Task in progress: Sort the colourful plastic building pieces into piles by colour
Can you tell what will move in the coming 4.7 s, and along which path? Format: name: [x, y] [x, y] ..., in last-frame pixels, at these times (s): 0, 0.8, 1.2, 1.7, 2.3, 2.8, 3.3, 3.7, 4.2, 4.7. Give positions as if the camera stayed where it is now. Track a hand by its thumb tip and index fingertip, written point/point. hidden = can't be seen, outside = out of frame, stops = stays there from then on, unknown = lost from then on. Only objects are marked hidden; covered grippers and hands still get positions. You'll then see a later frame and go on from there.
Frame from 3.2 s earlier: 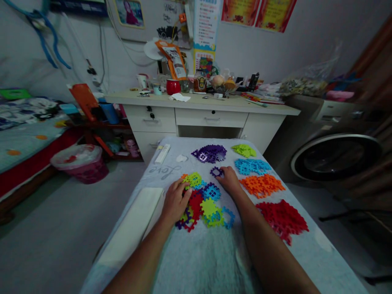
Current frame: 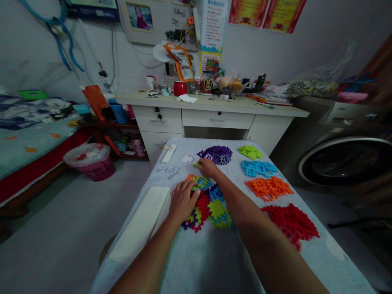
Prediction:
lime green square piece: [197, 166] [223, 170] [251, 148] [252, 150] hidden hidden hidden hidden hidden hidden
lime green ring piece: [201, 182] [201, 182] [201, 182] [201, 182] [201, 182] [200, 181] [216, 173] [217, 174] [238, 157] [246, 150]
right hand: [201, 167]/[198, 166] [225, 176]/[224, 169] [252, 151]/[253, 149] [255, 151]/[254, 148] [239, 154]/[236, 152] [200, 188]/[200, 179] [220, 168]/[216, 174] [220, 180]/[220, 174] [241, 161]/[240, 154] [246, 154]/[249, 148]

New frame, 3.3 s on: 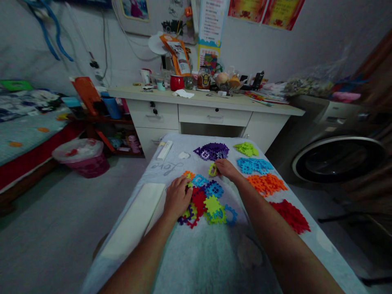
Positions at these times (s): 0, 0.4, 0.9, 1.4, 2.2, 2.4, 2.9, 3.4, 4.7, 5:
lime green ring piece: [213, 170] [213, 171] [234, 154] [242, 147] hidden hidden hidden hidden hidden hidden
blue window piece: [214, 189] [214, 189] [214, 189] [214, 189] [214, 189] [214, 189] [213, 189] [221, 174] [257, 159] [257, 161]
right hand: [216, 165]/[212, 170] [216, 177]/[217, 171] [237, 159]/[236, 151] [242, 152]/[246, 145] [225, 158]/[225, 156] [216, 184]/[214, 178] [219, 188]/[216, 183] [222, 177]/[221, 173] [256, 166]/[260, 157] [257, 168]/[259, 160]

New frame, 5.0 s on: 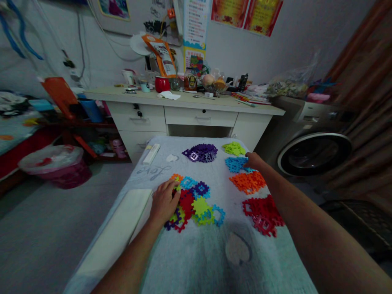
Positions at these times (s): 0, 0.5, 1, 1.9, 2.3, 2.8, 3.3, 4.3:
purple gear piece: [201, 189] [201, 189] [202, 187] [209, 161] [203, 155] [202, 155] hidden hidden
blue plastic piece: hidden hidden hidden [203, 192] [203, 192] [203, 192] [203, 190] [210, 177]
right hand: [244, 166]/[246, 158] [234, 160]/[234, 153] [204, 194]/[201, 183] [207, 158]/[210, 156] [202, 151]/[207, 149] [205, 168]/[205, 165] [207, 196]/[204, 186] [212, 182]/[210, 171]

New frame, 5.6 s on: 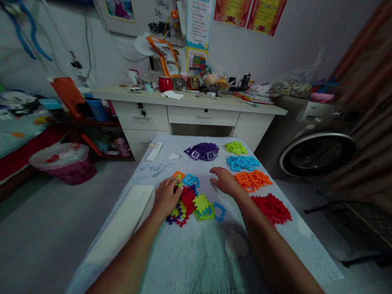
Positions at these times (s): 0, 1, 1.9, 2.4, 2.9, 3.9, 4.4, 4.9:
blue plastic piece: [190, 180] [194, 179] [238, 156] [253, 160] hidden hidden hidden hidden
blue square frame piece: hidden hidden [197, 183] [197, 183] [197, 183] [197, 183] [198, 183] [210, 170]
right hand: [212, 179]/[210, 173] [198, 186]/[196, 181] [240, 157]/[238, 157] [255, 162]/[254, 161] unknown

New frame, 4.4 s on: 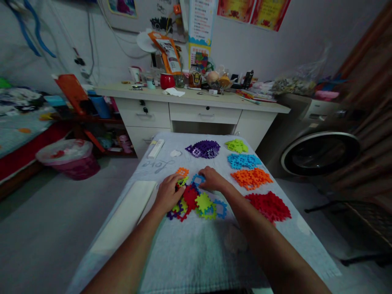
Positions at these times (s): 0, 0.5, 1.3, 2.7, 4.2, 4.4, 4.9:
blue square frame piece: [198, 180] [211, 167] [227, 158] [245, 159] stops
right hand: [200, 187]/[199, 177] [214, 171]/[210, 168] [227, 164]/[227, 157] [247, 165]/[247, 159] [243, 163]/[250, 157] [243, 162]/[250, 157] [245, 164]/[250, 161]

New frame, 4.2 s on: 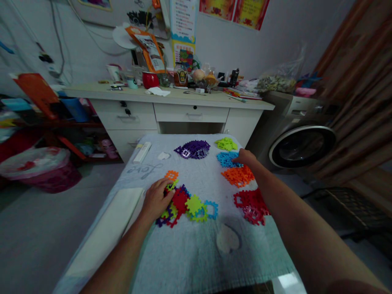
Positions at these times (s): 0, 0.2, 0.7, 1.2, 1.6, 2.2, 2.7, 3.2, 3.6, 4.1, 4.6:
bunch of mixed-colour plastic pieces: [185, 206] [185, 206] [185, 206] [185, 206] [185, 206] [185, 206] [185, 206] [185, 206] [183, 206] [187, 203] [185, 191]
left hand: [172, 190]/[173, 184] [173, 190]/[173, 184] [173, 190]/[173, 184] [173, 190]/[173, 184] [173, 190]/[173, 184] [173, 190]/[173, 184] [172, 190]/[173, 184] [170, 187]/[171, 182] [178, 200]/[174, 183] [186, 212]/[181, 185] [183, 195]/[179, 181]
right hand: [233, 161]/[240, 155] [233, 160]/[239, 154] [234, 162]/[239, 158] [235, 161]/[237, 157] [235, 159]/[236, 157] [232, 154]/[233, 152] [228, 150]/[227, 150] [199, 184]/[197, 182] [186, 192]/[181, 184] [202, 223]/[195, 192] [193, 200]/[193, 188]

